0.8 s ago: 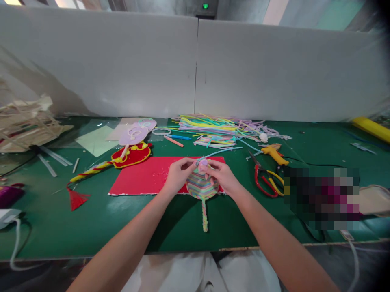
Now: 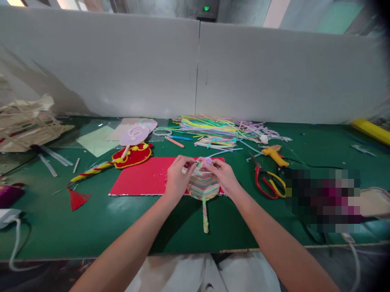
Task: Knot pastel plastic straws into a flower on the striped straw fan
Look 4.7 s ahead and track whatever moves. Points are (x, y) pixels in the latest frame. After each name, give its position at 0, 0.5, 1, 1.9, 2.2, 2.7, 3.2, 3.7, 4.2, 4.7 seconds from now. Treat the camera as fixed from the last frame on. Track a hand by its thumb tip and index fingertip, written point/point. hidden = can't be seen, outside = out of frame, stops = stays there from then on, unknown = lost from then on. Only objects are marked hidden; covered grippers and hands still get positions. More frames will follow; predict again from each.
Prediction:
right hand: (207, 164)/(205, 164) (205, 166)/(205, 164) (204, 166)/(203, 165) (206, 164)/(205, 165) (205, 166)/(205, 166) (203, 171)/(204, 170) stops

